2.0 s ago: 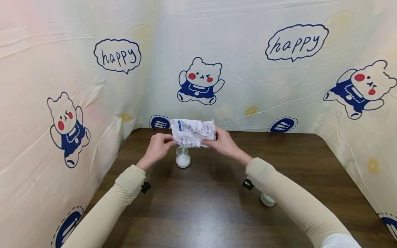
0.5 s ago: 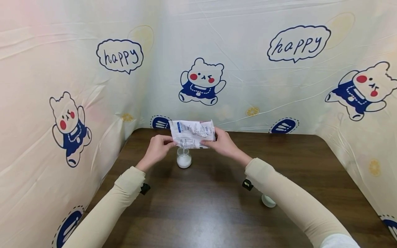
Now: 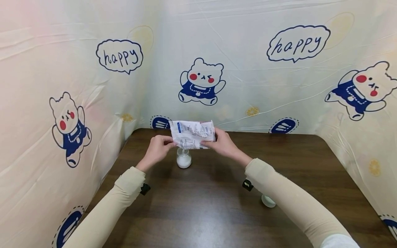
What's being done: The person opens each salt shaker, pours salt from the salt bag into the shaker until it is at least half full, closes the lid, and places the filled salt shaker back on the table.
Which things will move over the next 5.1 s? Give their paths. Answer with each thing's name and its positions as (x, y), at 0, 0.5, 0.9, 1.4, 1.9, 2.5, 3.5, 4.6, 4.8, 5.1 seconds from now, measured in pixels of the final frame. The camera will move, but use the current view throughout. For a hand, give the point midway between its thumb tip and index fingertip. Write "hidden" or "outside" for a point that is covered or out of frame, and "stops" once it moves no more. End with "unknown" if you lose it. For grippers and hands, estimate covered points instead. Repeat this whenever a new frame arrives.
white salt bag with blue label: (193, 135) (195, 135) (195, 136) (197, 137) (198, 139) (202, 142) (205, 147) (209, 149) stops
left hand: (170, 143) (171, 142) (172, 143) (173, 143) (173, 142) (175, 141) (180, 139) (186, 137) stops
right hand: (196, 136) (197, 136) (198, 139) (198, 140) (200, 144) (201, 149) (202, 161) (206, 165) stops

